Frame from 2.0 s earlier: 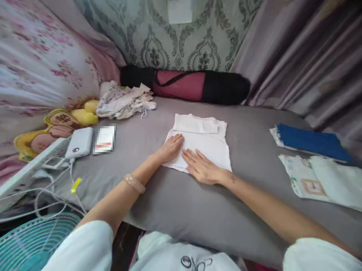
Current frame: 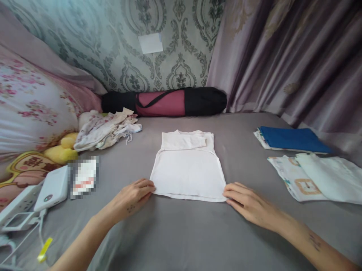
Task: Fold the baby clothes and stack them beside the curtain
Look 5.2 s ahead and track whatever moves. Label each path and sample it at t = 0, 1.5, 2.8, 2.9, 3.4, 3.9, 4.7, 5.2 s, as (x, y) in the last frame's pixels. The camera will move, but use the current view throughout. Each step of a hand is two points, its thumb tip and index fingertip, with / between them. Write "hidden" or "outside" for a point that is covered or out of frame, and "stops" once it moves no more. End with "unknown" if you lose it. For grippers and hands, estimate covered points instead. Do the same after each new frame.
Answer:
plain white baby shirt: (188, 167) (189, 141) (187, 141) (187, 141) (187, 141) (187, 141) (187, 141) (182, 144)
left hand: (149, 192)/(156, 194) (165, 129)/(166, 127) (180, 141)/(178, 135) (179, 142)/(176, 135) (170, 142)/(168, 136) (163, 143)/(162, 138) (162, 143)/(163, 137) (158, 142)/(160, 135)
right hand: (229, 201)/(225, 205) (213, 130)/(211, 129) (193, 141)/(192, 135) (195, 141)/(194, 135) (207, 139)/(208, 133) (199, 140)/(203, 134) (173, 142)/(175, 135) (166, 140)/(168, 134)

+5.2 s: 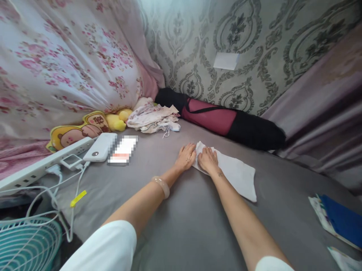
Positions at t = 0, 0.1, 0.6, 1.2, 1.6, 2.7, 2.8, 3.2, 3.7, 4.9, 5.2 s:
plain white baby shirt: (225, 169) (225, 170) (228, 169) (234, 174) (234, 174) (250, 220) (245, 216) (240, 212) (230, 203) (211, 197) (211, 195)
left hand: (194, 151)/(197, 146) (193, 150)/(196, 145) (190, 146)/(192, 147) (197, 154)/(191, 155) (197, 156)/(193, 156) (212, 187)/(213, 179) (224, 192)/(227, 185) (233, 196)/(231, 184) (230, 200)/(232, 185) (195, 184)/(190, 186) (193, 188)/(189, 188)
right hand: (201, 153)/(204, 147) (197, 149)/(200, 143) (200, 148)/(200, 142) (258, 185)/(254, 185) (248, 178)/(248, 181) (266, 220)/(263, 223) (266, 219)/(264, 220) (268, 224)/(267, 215) (244, 194)/(242, 182) (211, 171)/(206, 167) (219, 183)/(216, 172)

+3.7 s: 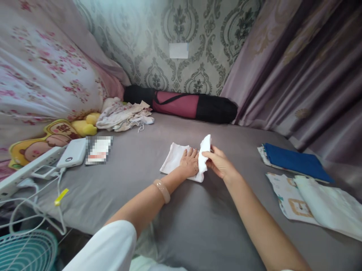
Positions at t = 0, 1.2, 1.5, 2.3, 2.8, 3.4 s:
plain white baby shirt: (191, 160) (179, 160) (180, 160) (177, 159) (179, 160) (181, 157)
left hand: (200, 163)/(201, 153) (169, 158)/(167, 162) (169, 163)/(166, 164) (189, 178)/(190, 179) (169, 159)/(173, 157) (157, 156)/(160, 154)
right hand: (202, 153)/(202, 146) (180, 145)/(177, 144) (188, 153)/(186, 146) (181, 153)/(182, 145) (177, 150)/(180, 139) (165, 157)/(169, 146)

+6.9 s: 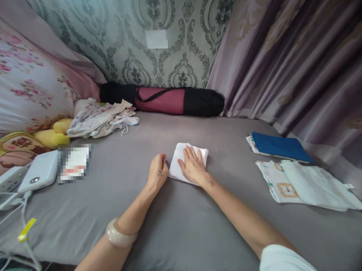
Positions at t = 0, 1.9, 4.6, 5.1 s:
plain white baby shirt: (188, 162) (280, 185) (282, 139) (278, 138)
left hand: (163, 163)/(167, 158) (174, 171)/(171, 158) unknown
right hand: (178, 158)/(182, 147) (207, 154)/(190, 159) (273, 135)/(273, 132) unknown

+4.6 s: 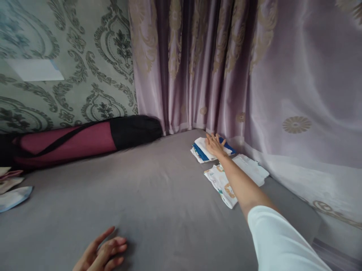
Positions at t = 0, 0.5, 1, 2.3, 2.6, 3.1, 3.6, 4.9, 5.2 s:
plain white baby shirt: (208, 148) (205, 163) (189, 258) stops
cream patterned long-sleeve baby shirt: hidden hidden outside outside hidden outside (41, 253) (105, 221) (84, 228)

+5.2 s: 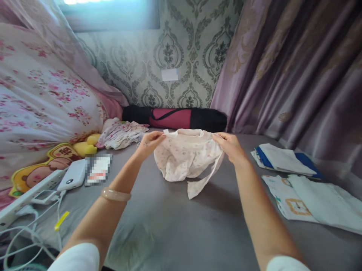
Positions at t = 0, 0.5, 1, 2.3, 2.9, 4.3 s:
cream patterned long-sleeve baby shirt: (187, 156) (188, 133) (195, 143) (193, 142) (196, 137) (184, 194)
left hand: (167, 137)/(167, 138) (159, 110)/(158, 110) (171, 115)/(169, 116) (168, 110)/(166, 111) (165, 108)/(165, 109) (169, 156)/(170, 156)
right hand: (211, 136)/(210, 138) (221, 114)/(222, 114) (223, 115)/(223, 117) (223, 118)/(223, 117) (230, 114)/(229, 115) (205, 160)/(206, 162)

